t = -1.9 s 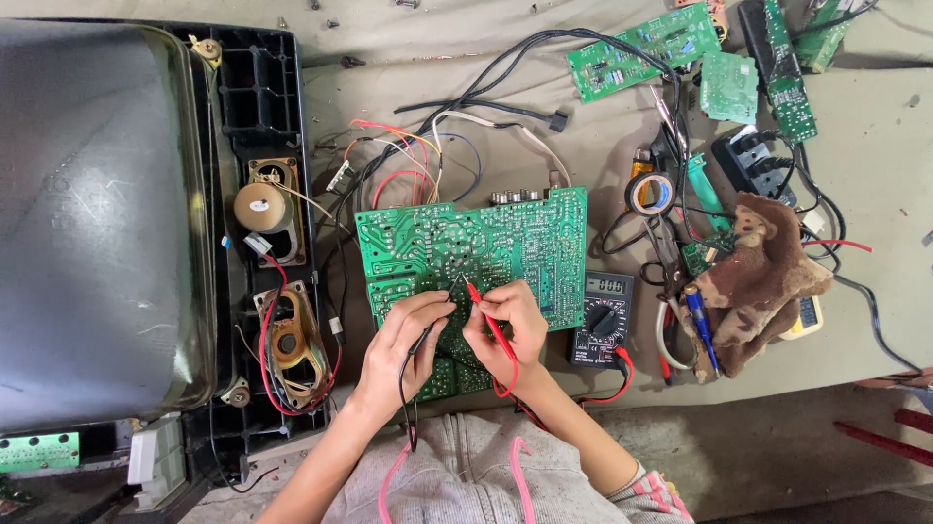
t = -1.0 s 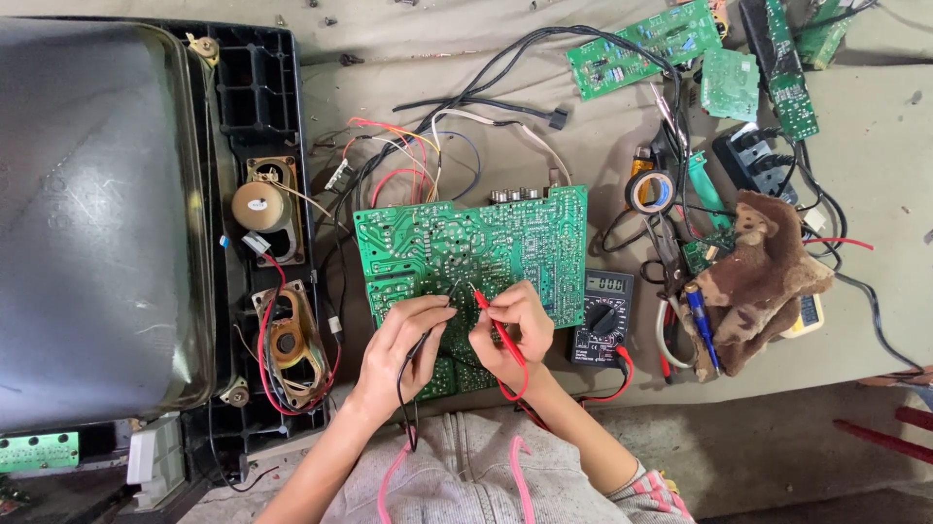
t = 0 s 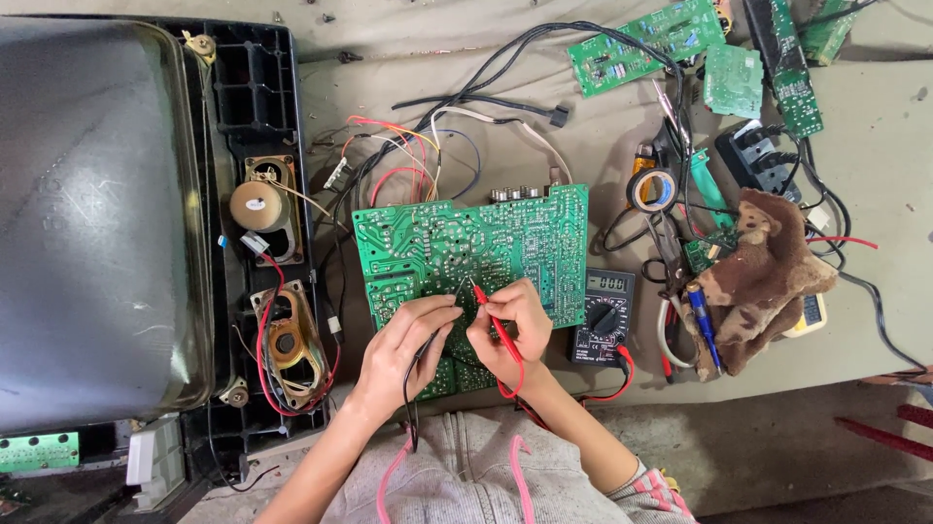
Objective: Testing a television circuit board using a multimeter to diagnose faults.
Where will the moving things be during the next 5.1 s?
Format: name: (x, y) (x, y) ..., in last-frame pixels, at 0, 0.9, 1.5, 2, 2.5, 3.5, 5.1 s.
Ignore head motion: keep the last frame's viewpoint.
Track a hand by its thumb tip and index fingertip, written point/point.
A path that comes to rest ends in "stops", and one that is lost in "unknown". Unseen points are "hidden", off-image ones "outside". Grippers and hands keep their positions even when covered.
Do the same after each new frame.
red multimeter probe: (494, 320) (491, 320) (493, 321) (490, 320) (487, 322) (487, 323) (460, 331)
black multimeter probe: (433, 333) (434, 332) (427, 333) (426, 327) (426, 329) (427, 326) (372, 361)
left hand: (450, 320)/(461, 308) (450, 320)/(461, 308) (441, 322)/(452, 312) (434, 318)/(449, 309) (436, 318)/(450, 309) (438, 317)/(449, 307) (385, 360)/(395, 344)
right hand: (483, 303)/(487, 312) (480, 305)/(484, 315) (482, 308)/(487, 318) (479, 306)/(484, 316) (474, 308)/(479, 319) (474, 307)/(479, 321) (446, 318)/(469, 332)

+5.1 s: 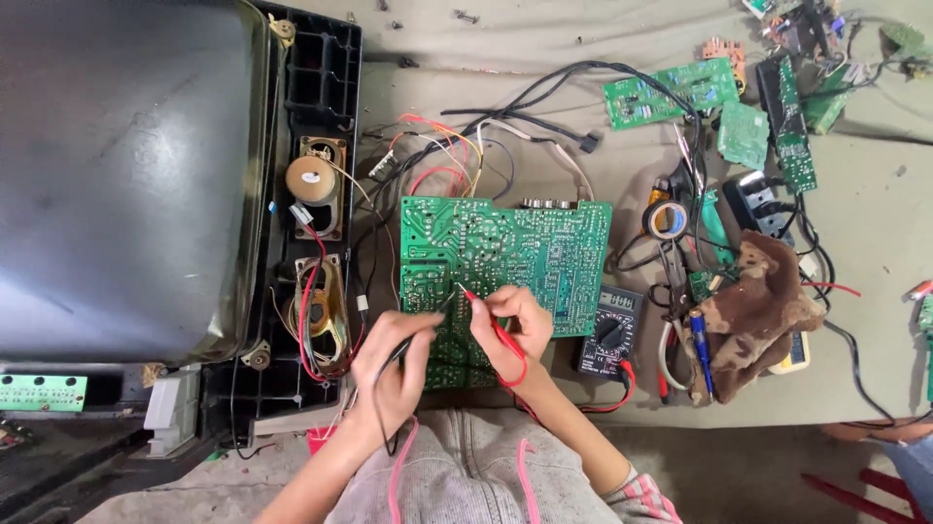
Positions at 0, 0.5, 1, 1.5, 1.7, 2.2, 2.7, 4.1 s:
black multimeter probe: (414, 335) (410, 315) (415, 312) (418, 317) (420, 315) (421, 316) (420, 316) (410, 318)
left hand: (425, 336)/(437, 321) (418, 310)/(432, 292) (423, 310)/(437, 292) (429, 311)/(440, 293) (430, 310)/(441, 293) (431, 310)/(442, 293) (432, 308)/(442, 293) (421, 309)/(431, 295)
right hand: (477, 308)/(498, 321) (475, 290)/(487, 315) (474, 288)/(486, 312) (475, 287)/(484, 316) (473, 287)/(486, 317) (473, 289)/(485, 316) (474, 289)/(483, 315) (460, 292)/(471, 303)

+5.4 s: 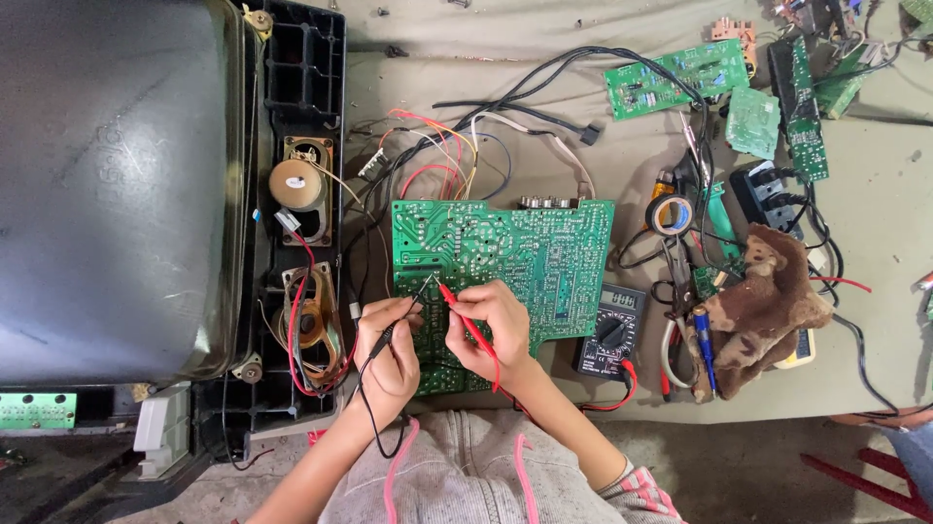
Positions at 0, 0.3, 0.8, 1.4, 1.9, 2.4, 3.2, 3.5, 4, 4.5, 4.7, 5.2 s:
red multimeter probe: (465, 319) (466, 319) (467, 319) (469, 316) (470, 317) (470, 318) (495, 337) (473, 304) (465, 297) (466, 297) (465, 297) (459, 303)
black multimeter probe: (394, 326) (394, 325) (397, 323) (399, 324) (399, 324) (400, 323) (413, 338) (399, 307) stops
left hand: (400, 320)/(412, 301) (405, 316)/(413, 299) (408, 317)/(416, 298) (409, 319)/(418, 299) (411, 319)/(419, 300) (411, 318)/(419, 299) (426, 333)/(431, 310) (409, 298)/(415, 274) (410, 300)/(416, 279) stops
right hand: (454, 306)/(454, 307) (456, 305)/(456, 307) (458, 305)/(458, 308) (459, 302)/(459, 303) (457, 301)/(460, 302) (458, 301)/(461, 301) (483, 326)/(490, 325) (460, 296)/(463, 294) (451, 284)/(455, 285) (451, 284)/(455, 285) (451, 285)/(455, 286) (446, 288)/(449, 292)

